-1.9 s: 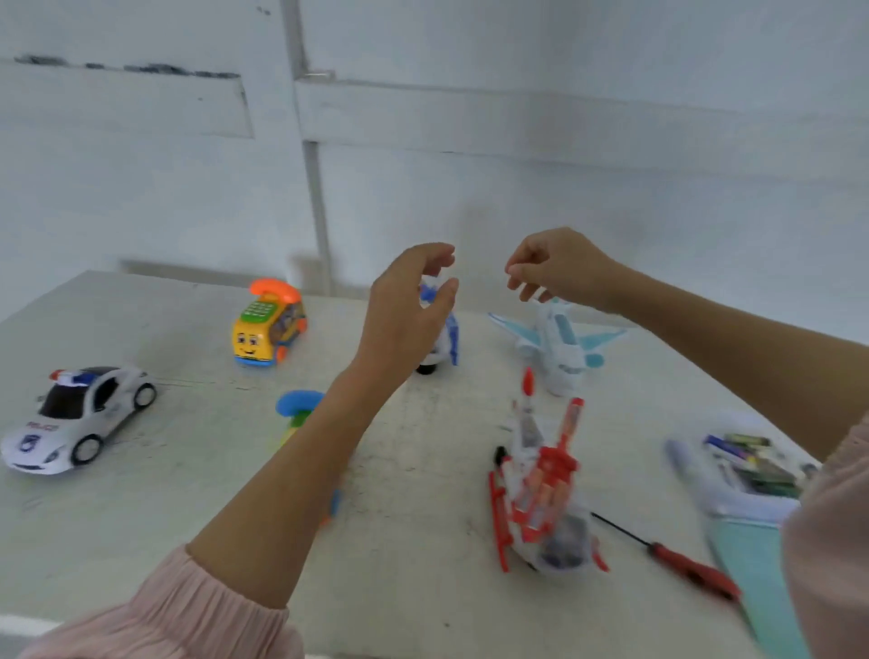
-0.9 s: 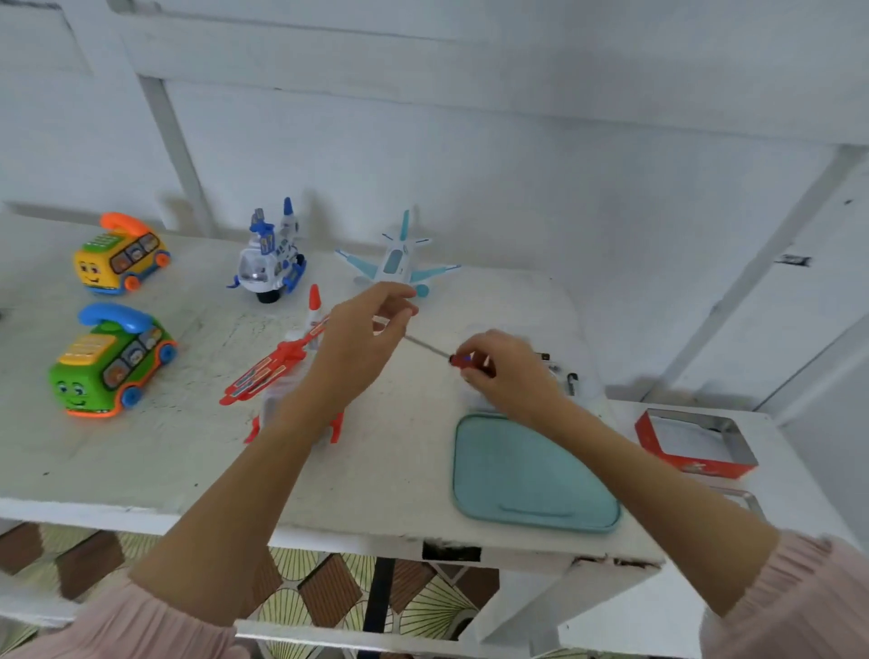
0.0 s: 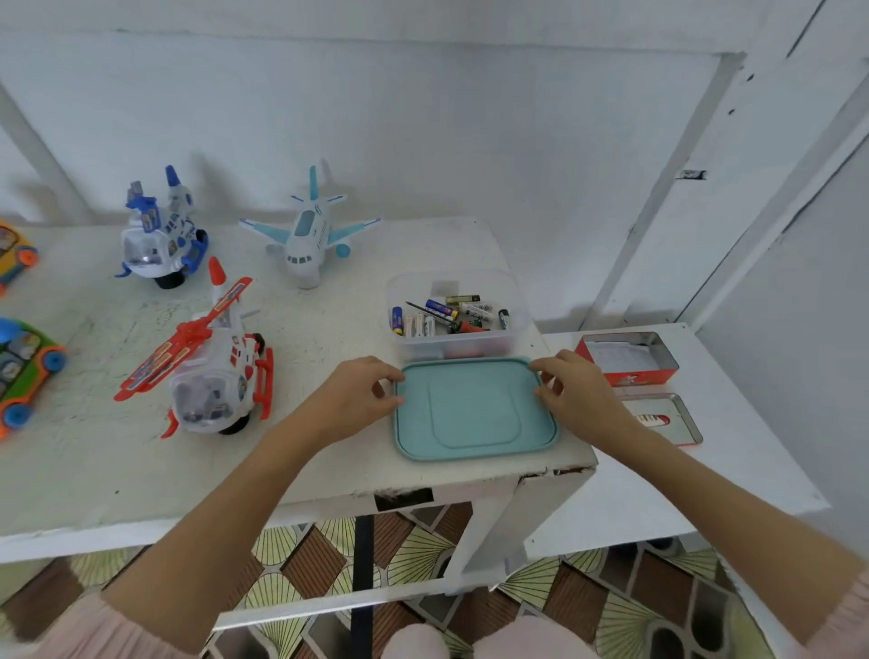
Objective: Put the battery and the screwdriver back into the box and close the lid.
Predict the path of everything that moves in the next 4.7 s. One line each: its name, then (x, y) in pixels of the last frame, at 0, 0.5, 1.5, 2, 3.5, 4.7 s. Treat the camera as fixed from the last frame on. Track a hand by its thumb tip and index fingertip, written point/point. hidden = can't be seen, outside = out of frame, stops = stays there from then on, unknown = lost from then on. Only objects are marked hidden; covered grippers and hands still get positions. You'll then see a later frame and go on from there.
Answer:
teal plastic lid: (474, 408) (466, 385) (452, 289) (453, 300) (450, 308) (477, 318)
clear plastic box of batteries: (454, 315) (454, 315) (454, 315) (454, 315) (455, 352) (474, 361)
left hand: (398, 392)/(403, 372) (380, 373)/(366, 331) (387, 310)/(389, 298) (386, 316)/(387, 308) (405, 292)/(391, 263) (408, 294)/(407, 270)
right hand: (541, 385)/(529, 366) (544, 345)/(539, 367) (517, 290)/(519, 279) (525, 298)/(520, 285) (486, 284)/(503, 255) (536, 284)/(522, 276)

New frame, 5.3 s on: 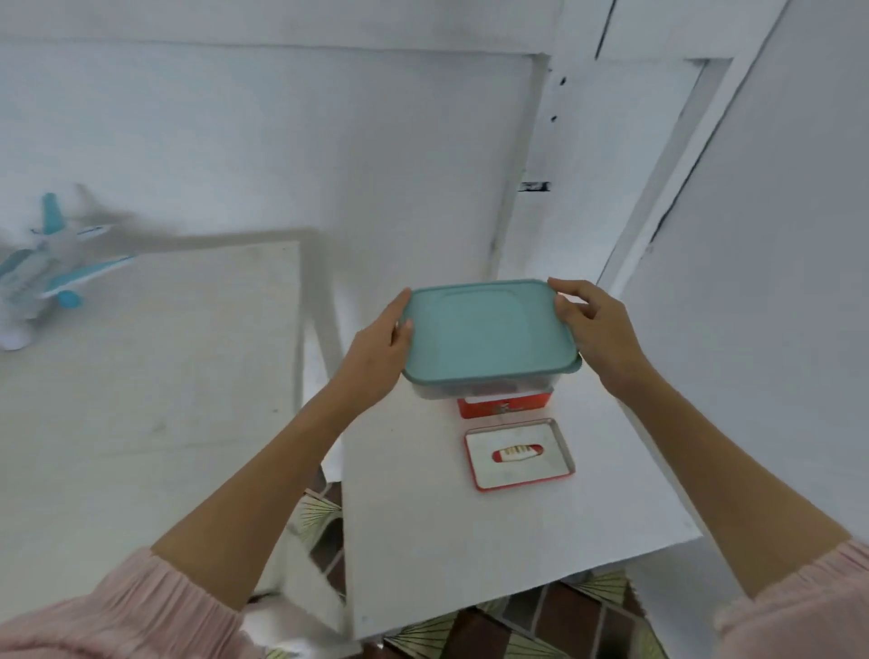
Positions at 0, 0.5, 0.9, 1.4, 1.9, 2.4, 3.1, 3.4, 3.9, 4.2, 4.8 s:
teal plastic lid: (489, 330) (572, 288) (542, 294) (527, 319) stops
clear plastic box of batteries: (486, 386) (539, 355) (522, 369) hidden hidden hidden hidden hidden hidden hidden hidden
red decorated tin lid: (519, 454) (519, 454) (519, 454) (519, 454) (519, 454) (519, 454) (519, 454) (519, 454) (521, 448) (524, 413) (519, 370)
left hand: (407, 315)/(407, 283) (478, 308)/(469, 288) (480, 337)/(470, 324) (478, 373)/(464, 355) (479, 385)/(461, 361) (479, 387)/(464, 360) (475, 387)/(467, 374) (466, 420)/(462, 409) (473, 456)/(466, 441) (467, 426)/(467, 412) (468, 391)/(465, 396)
right hand: (559, 296)/(547, 281) (580, 301)/(572, 288) (556, 336)/(549, 319) (540, 366)/(536, 349) (541, 378)/(536, 358) (536, 385)/(531, 359) (546, 386)/(539, 370) (565, 409)/(559, 405) (568, 439)/(558, 432) (580, 413)/(565, 396) (560, 370)/(563, 372)

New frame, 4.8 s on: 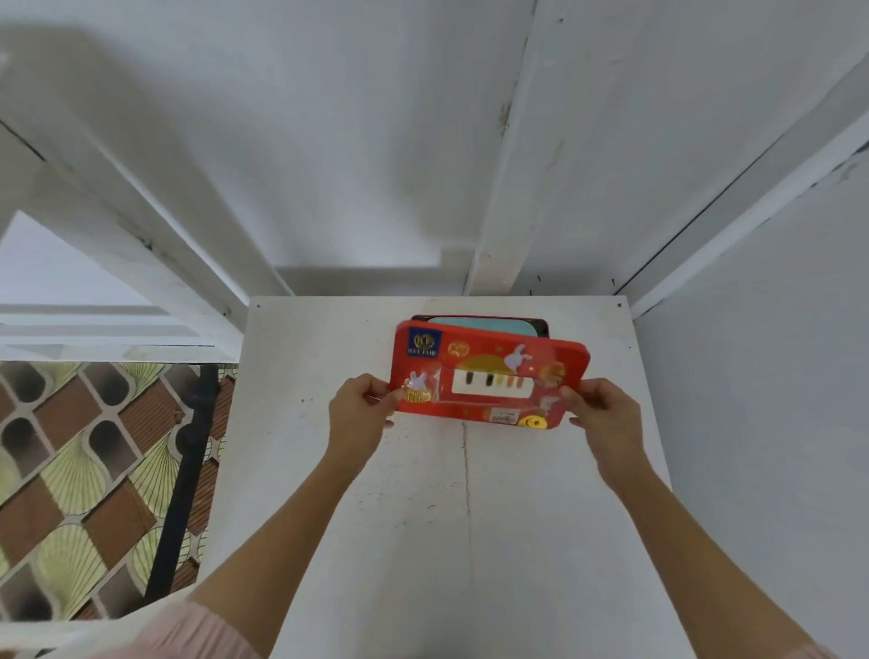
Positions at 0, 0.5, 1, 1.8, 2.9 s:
red decorated tin lid: (486, 375) (484, 367) (482, 360) (480, 361) (471, 365)
left hand: (396, 387)/(389, 395) (409, 386)/(406, 388) (420, 336)/(411, 328) (414, 327)/(409, 327) (405, 332)/(401, 326)
right hand: (563, 385)/(567, 390) (547, 379)/(554, 373) (545, 325)/(541, 327) (540, 320)/(533, 332) (526, 322)/(522, 331)

